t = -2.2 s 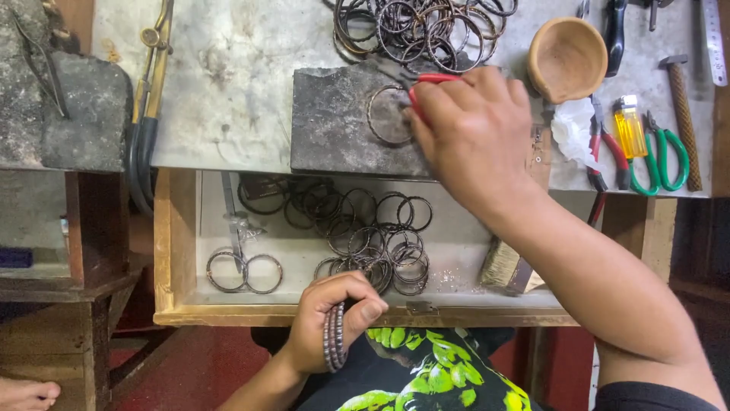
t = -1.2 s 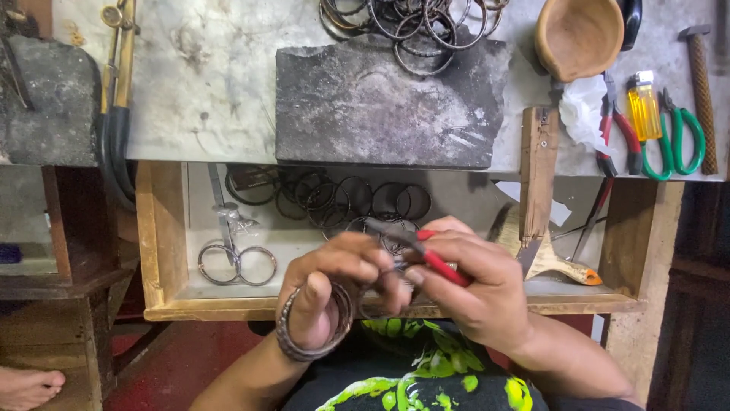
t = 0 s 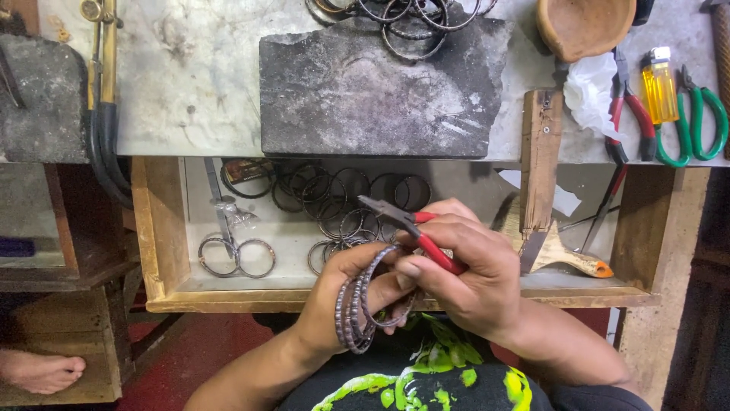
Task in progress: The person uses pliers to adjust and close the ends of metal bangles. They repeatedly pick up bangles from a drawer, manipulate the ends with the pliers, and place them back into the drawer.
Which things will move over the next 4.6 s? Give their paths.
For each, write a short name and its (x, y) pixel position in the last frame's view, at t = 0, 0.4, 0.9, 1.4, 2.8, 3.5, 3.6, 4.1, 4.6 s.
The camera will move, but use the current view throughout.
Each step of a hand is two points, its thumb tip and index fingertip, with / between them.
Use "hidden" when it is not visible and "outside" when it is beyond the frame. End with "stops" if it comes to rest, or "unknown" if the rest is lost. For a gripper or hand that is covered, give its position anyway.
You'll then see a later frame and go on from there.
red-handled round-nose pliers: (415, 228) (457, 287) (503, 285) (511, 293) (498, 294) (500, 300) (500, 301) (494, 296) (484, 291)
bunch of patterned metal bangles: (351, 316) (333, 314) (340, 319) (354, 323) (374, 342) (378, 353) (376, 352) (368, 347) (356, 350)
patterned metal bangle: (388, 285) (366, 282) (372, 286) (382, 293) (397, 311) (402, 328) (400, 328) (391, 309) (383, 305)
left hand: (413, 277)/(413, 282) (396, 268)/(408, 262) (402, 266)/(413, 263) (416, 271)/(424, 268) (420, 280)/(428, 269) (427, 298)/(430, 280) (425, 297)/(429, 282) (424, 289)/(428, 285) (419, 287)/(424, 285)
right hand: (409, 266)/(408, 238) (452, 308)/(450, 289) (474, 302)/(481, 283) (488, 311)/(486, 298) (493, 312)/(518, 314) (494, 321)/(525, 323) (495, 320)/(526, 323) (487, 309)/(521, 321) (480, 300)/(516, 314)

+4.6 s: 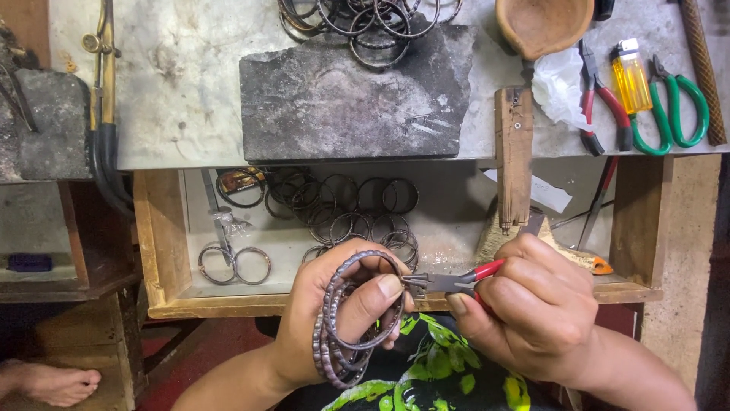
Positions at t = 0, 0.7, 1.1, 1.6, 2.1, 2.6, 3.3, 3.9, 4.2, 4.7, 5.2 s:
red-handled round-nose pliers: (462, 283) (463, 286) (466, 292) (457, 301) (453, 301) (451, 303) (456, 293) (453, 295) (447, 291) (467, 270) (404, 281)
bunch of patterned metal bangles: (339, 341) (347, 341) (352, 343) (356, 349) (355, 347) (355, 344) (330, 347) (333, 354) (322, 350) (339, 334) (315, 350)
patterned metal bangle: (365, 299) (374, 308) (375, 315) (374, 331) (376, 328) (375, 327) (356, 308) (360, 317) (351, 312) (366, 309) (396, 330)
left hand: (397, 280)/(405, 280) (397, 283)/(406, 278) (393, 286)/(404, 277) (383, 293)/(391, 277) (375, 296)/(383, 275) (376, 296)/(383, 274) (386, 292)/(402, 290) (386, 296)/(397, 295) (384, 296)/(396, 298) (369, 285)/(374, 276) (376, 315)/(375, 303)
right hand: (456, 292)/(494, 305) (458, 295)/(496, 310) (458, 312)/(484, 314) (450, 316)/(477, 320) (448, 316)/(474, 318) (446, 315)/(485, 327) (455, 305)/(485, 310) (449, 306)/(491, 316) (444, 299)/(476, 300) (449, 316)/(462, 292) (409, 299)/(429, 302)

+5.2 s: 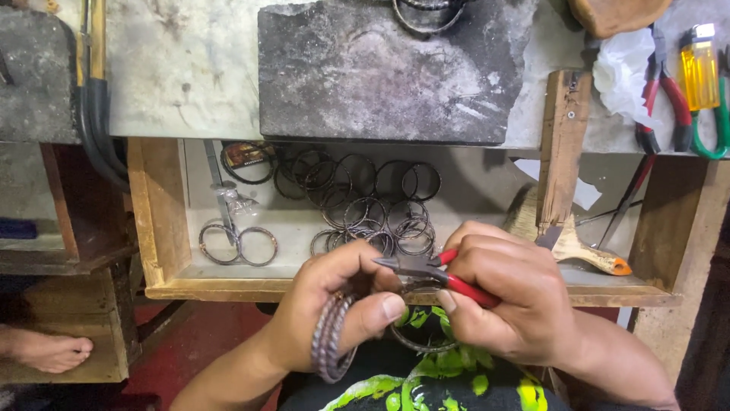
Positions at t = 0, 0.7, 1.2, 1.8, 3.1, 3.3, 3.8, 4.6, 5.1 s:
red-handled round-nose pliers: (433, 271) (474, 219) (432, 273) (479, 207) (462, 236) (461, 228) (465, 319) (477, 314) (446, 294)
bunch of patterned metal bangles: (332, 337) (326, 325) (321, 328) (317, 327) (317, 318) (325, 315) (324, 318) (320, 328) (322, 335)
patterned metal bangle: (423, 322) (427, 286) (409, 258) (424, 276) (408, 270) (405, 253) (409, 256) (408, 265) (406, 261)
left hand: (399, 304)/(395, 290) (391, 283)/(398, 292) (377, 279)/(377, 276) (373, 280)/(386, 277) (372, 278)/(387, 284) (374, 269)/(391, 270) (379, 269)/(392, 273) (375, 284)/(385, 287) (374, 290)/(384, 287)
right hand: (442, 291)/(458, 294) (459, 281)/(477, 259) (445, 317)/(456, 284) (455, 270)/(463, 235) (422, 321)/(435, 243) (423, 303)/(438, 235) (467, 360)/(489, 316) (481, 366)/(490, 318) (457, 330)/(470, 308)

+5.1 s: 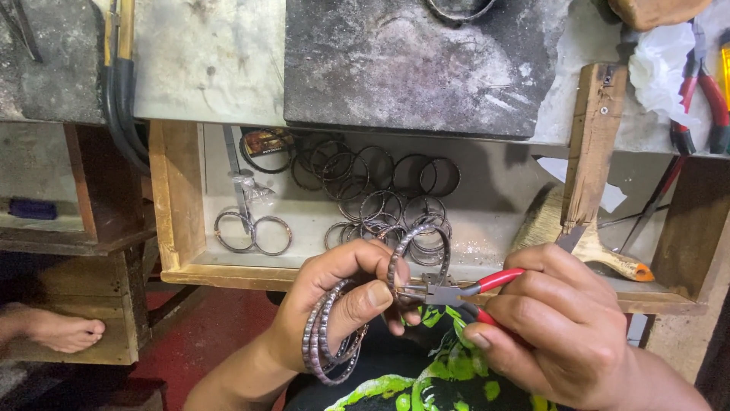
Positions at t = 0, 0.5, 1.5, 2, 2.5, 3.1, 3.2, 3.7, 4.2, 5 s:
red-handled round-nose pliers: (460, 297) (461, 298) (483, 296) (474, 312) (475, 315) (486, 297) (488, 295) (469, 297) (466, 298) (457, 266)
bunch of patterned metal bangles: (333, 332) (333, 333) (343, 333) (357, 346) (365, 346) (358, 343) (350, 339) (341, 337) (343, 335) (360, 329)
patterned metal bangle: (420, 261) (423, 271) (426, 262) (417, 254) (411, 253) (418, 254) (426, 263) (435, 287) (435, 295) (446, 287)
left hand: (387, 290)/(396, 287) (389, 290)/(398, 293) (392, 286)/(405, 286) (397, 292)/(406, 285) (398, 302)/(404, 286) (395, 293)/(405, 283) (393, 293)/(406, 288) (394, 298)/(404, 295) (398, 293)/(404, 296) (416, 295)/(425, 279)
right hand: (470, 334)/(484, 312) (471, 327)/(488, 312) (489, 331)/(510, 319) (481, 345)/(507, 344) (482, 344)/(505, 342) (495, 336)/(511, 320) (503, 329)/(519, 323) (481, 322)/(494, 309) (478, 321)/(500, 311) (448, 299)/(455, 272)

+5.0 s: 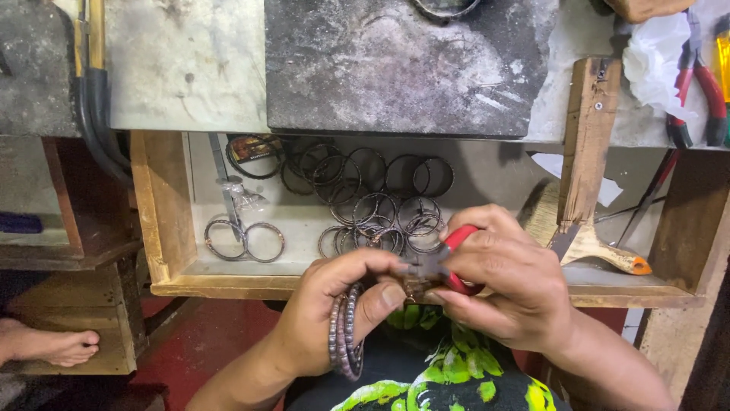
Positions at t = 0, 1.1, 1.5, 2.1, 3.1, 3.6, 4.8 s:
red-handled round-nose pliers: (443, 264) (462, 284) (454, 272) (574, 206) (446, 263) (452, 234) hidden
bunch of patterned metal bangles: (346, 331) (355, 347) (345, 336) (328, 321) (356, 354) (360, 380) (339, 351)
patterned metal bangle: (431, 285) (445, 300) (435, 291) (461, 11) stops
patterned metal bangle: hidden hidden hidden hidden (401, 289) (415, 298) (377, 268)
left hand: (401, 294)/(411, 277) (404, 318)/(409, 298) (384, 289)/(385, 274) (352, 272)/(373, 257) (373, 301)/(391, 260) (415, 344)/(420, 324) (368, 307)/(367, 295)
right hand: (434, 297)/(441, 269) (454, 314)/(452, 295) (438, 306)/(441, 282) (554, 186)/(554, 163) (435, 306)/(442, 294) (440, 276)/(447, 265) unknown

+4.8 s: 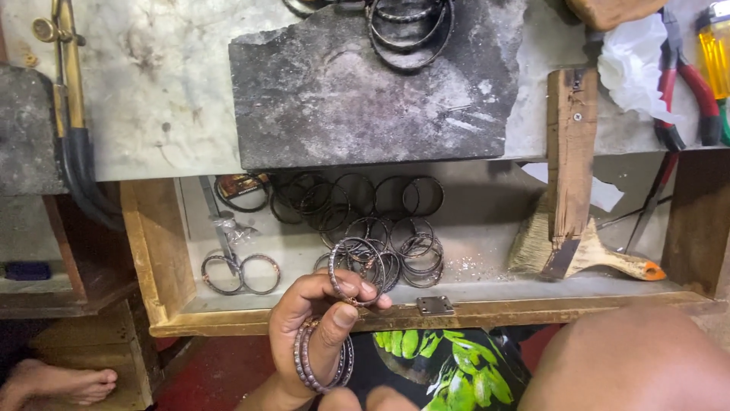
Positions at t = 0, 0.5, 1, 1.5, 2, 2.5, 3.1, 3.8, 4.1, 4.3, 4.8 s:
red-handled round-nose pliers: hidden hidden (366, 363) (437, 317) (422, 330) (416, 327) (420, 332) (424, 330) (428, 321) (422, 322) (424, 326)
bunch of patterned metal bangles: (323, 355) (323, 361) (316, 362) (309, 368) (309, 374) (317, 379) (329, 376) (329, 373) (317, 373) (315, 374) (319, 378)
patterned metal bangle: (357, 272) (359, 272) (354, 278) (351, 283) (358, 290) (358, 296) (355, 295) (355, 291) (363, 294) (366, 297) (355, 296)
left hand: (349, 310)/(349, 298) (348, 311)/(351, 297) (344, 316)/(350, 304) (336, 322)/(344, 311) (335, 325)/(346, 317) (330, 328)/(346, 323) (342, 344)/(348, 326) (343, 332)/(354, 314) (340, 326)/(357, 313) (340, 330)/(358, 315) (349, 336)/(351, 329)

